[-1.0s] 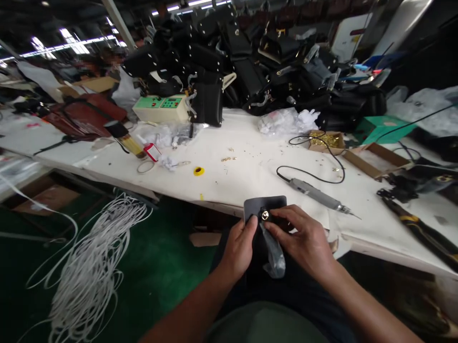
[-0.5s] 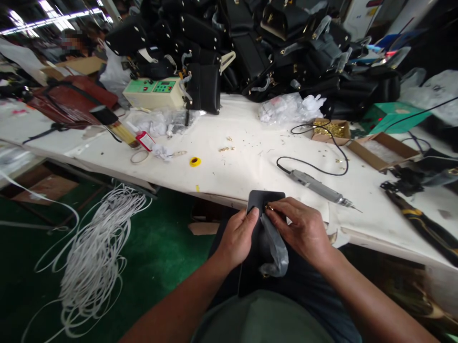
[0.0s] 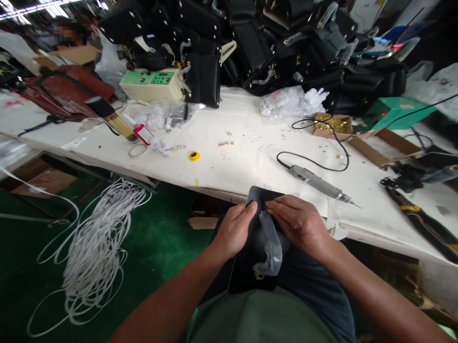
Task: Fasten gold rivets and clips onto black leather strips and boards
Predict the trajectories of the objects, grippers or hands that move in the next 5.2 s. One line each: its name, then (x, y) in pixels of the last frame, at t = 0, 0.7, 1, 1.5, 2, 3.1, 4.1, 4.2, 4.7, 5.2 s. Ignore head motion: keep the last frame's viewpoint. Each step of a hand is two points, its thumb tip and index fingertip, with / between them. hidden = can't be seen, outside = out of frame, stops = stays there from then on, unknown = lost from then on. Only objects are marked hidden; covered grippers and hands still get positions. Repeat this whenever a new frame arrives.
black and beige leather panel with handle: (259, 238) (269, 231) (270, 221) (259, 208) (258, 211) (270, 222) (435, 238) (388, 248) (298, 235) (293, 237)
strip of white adhesive tape: hidden hidden hidden hidden hidden hidden (427, 282) (415, 274) (377, 248) (347, 232)
left hand: (258, 203)/(261, 218) (255, 195)/(262, 200) (262, 218)/(268, 220) (254, 211)/(260, 213) (255, 210)/(257, 223) (272, 216)/(278, 224) (352, 273)/(325, 247) (346, 256)/(322, 236) (296, 220)/(283, 213) (293, 225)/(283, 218)
right hand: (273, 212)/(263, 207) (287, 204)/(286, 210) (294, 195)/(294, 193) (270, 240)/(270, 236) (270, 241)/(264, 235) (294, 259)/(281, 244) outside outside/(456, 268) (362, 244)/(359, 236) (350, 237)/(344, 234)

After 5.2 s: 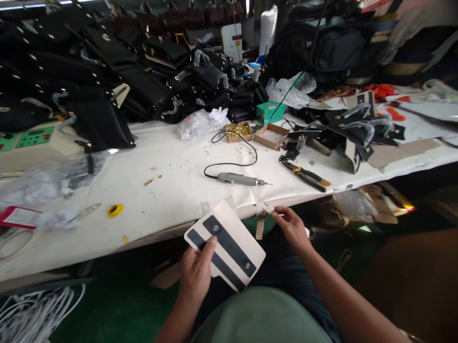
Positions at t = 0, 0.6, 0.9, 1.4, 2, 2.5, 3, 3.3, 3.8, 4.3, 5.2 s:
black and beige leather panel with handle: (225, 245) (228, 223) (237, 188) (285, 140) outside outside outside outside outside outside outside
strip of white adhesive tape: (270, 212) (269, 209) (268, 207) (294, 195) outside outside outside outside outside outside outside
left hand: (216, 236)/(217, 231) (222, 215)/(222, 214) (232, 184)/(228, 190) (275, 132)/(262, 146) outside outside outside outside outside outside outside
right hand: (274, 214)/(274, 212) (270, 210)/(267, 214) (269, 204)/(270, 217) (291, 191)/(294, 204) outside outside outside outside outside outside outside

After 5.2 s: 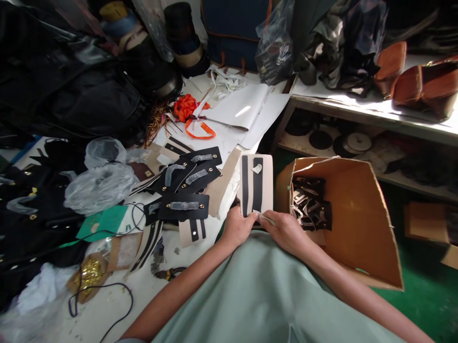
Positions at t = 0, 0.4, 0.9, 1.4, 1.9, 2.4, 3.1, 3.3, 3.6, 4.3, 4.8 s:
black and beige leather panel with handle: (256, 187) (265, 184) (352, 207) hidden hidden hidden hidden hidden hidden hidden hidden
black and beige leather panel with handle: (184, 207) (184, 207) (184, 207) (185, 208) (175, 187) (225, 209) (260, 210) (261, 210) (256, 212) (249, 215) (256, 207)
strip of white adhesive tape: (263, 218) (270, 228) (277, 221) (253, 216) (248, 211) (256, 200) (267, 188) (269, 185) (263, 186) (268, 204) (267, 209)
left hand: (259, 213)/(258, 209) (272, 198)/(269, 194) (244, 204)/(244, 197) (196, 216)/(202, 203) (182, 201)/(180, 185) (222, 197)/(226, 191) (267, 195)/(267, 184) (269, 186)/(267, 181) (265, 186)/(262, 182) (238, 186)/(237, 183) (252, 205)/(247, 196)
right hand: (261, 219)/(269, 229) (273, 234)/(267, 237) (276, 223)/(273, 221) (252, 216)/(261, 224) (248, 210)/(253, 218) (258, 200)/(260, 209) (267, 186)/(271, 196) (268, 186)/(271, 198) (263, 196)/(261, 195) (268, 206)/(273, 215) (270, 207)/(273, 217)

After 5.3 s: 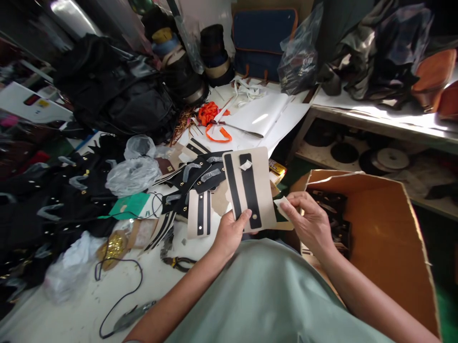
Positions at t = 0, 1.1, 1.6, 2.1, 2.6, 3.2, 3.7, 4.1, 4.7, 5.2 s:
black and beige leather panel with handle: (250, 190) (264, 182) (271, 182) (364, 210) hidden hidden hidden hidden hidden hidden
black and beige leather panel with handle: (200, 213) (200, 213) (200, 213) (200, 213) (198, 214) (198, 222) (220, 223) (246, 210) (248, 213) (248, 215)
strip of white adhesive tape: (281, 205) (268, 217) (266, 243) (278, 238) (256, 228) (243, 224) (235, 211) (242, 212) (254, 213) (253, 211)
left hand: (253, 210)/(254, 208) (265, 211)/(263, 210) (275, 200)/(272, 196) (291, 200)/(289, 187) (199, 205)/(192, 202) (199, 208)/(197, 205) (219, 210)/(223, 207) (236, 219)/(244, 210) (247, 216)/(250, 205) (253, 219)/(252, 202)
right hand: (279, 206)/(282, 214) (267, 220)/(280, 232) (267, 248)/(269, 254) (278, 236)/(279, 246) (257, 225)/(261, 232) (241, 220)/(248, 228) (231, 210)/(239, 219) (251, 212)/(254, 219) (259, 212)/(261, 218) (255, 209)/(260, 218)

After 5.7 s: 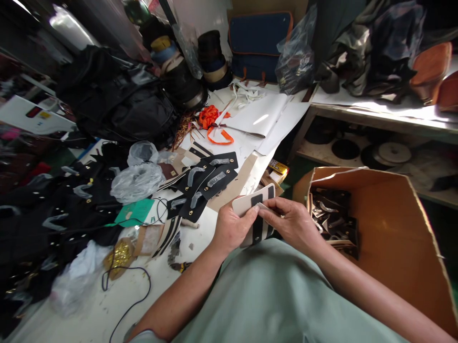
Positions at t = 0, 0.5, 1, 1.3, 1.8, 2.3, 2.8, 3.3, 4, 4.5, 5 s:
black and beige leather panel with handle: (254, 212) (256, 210) (242, 200) (256, 207) (256, 206) (252, 193) (254, 187) (258, 184) (265, 180) (333, 216) (333, 216)
strip of white adhesive tape: (260, 207) (261, 204) (271, 215) (281, 210) (283, 207) (279, 213) (276, 214) (274, 214) (288, 239) (303, 232) (254, 209)
left hand: (258, 207)/(257, 199) (259, 203)/(258, 198) (246, 181)/(240, 175) (253, 182)/(248, 176) (269, 222)/(269, 215) (261, 203)/(266, 204) (275, 214)/(271, 206) (273, 210)/(269, 207) (293, 194)/(284, 188) (293, 194)/(292, 198) (213, 199)/(213, 193)
right hand: (261, 211)/(263, 216) (262, 207)/(263, 215) (272, 219)/(274, 226) (280, 208)/(282, 217) (285, 204)/(286, 215) (278, 212)/(286, 223) (277, 210)/(280, 222) (274, 217)/(283, 227) (291, 244)/(286, 245) (302, 232)/(307, 246) (252, 207)/(257, 218)

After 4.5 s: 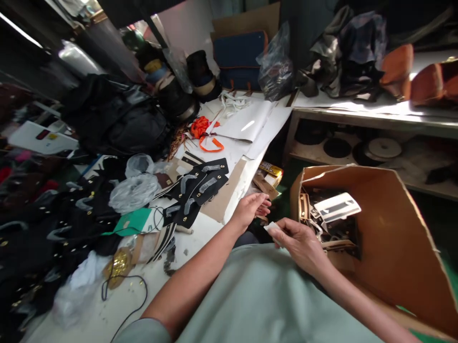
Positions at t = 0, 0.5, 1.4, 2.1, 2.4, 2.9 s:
black and beige leather panel with handle: (185, 186) (185, 186) (182, 179) (195, 201) (197, 198) (192, 198)
strip of white adhesive tape: (272, 229) (230, 209) (210, 203) (199, 183) (200, 175) (194, 176)
left hand: (266, 194)/(270, 198) (201, 204)/(202, 198) (173, 180)/(175, 172) (186, 180)/(193, 172) (194, 179)/(199, 167) (191, 175)/(194, 169)
right hand: (269, 228)/(277, 241) (226, 208)/(233, 218) (207, 200)/(217, 213) (195, 179)/(206, 188) (197, 172)/(207, 183) (190, 178)/(204, 188)

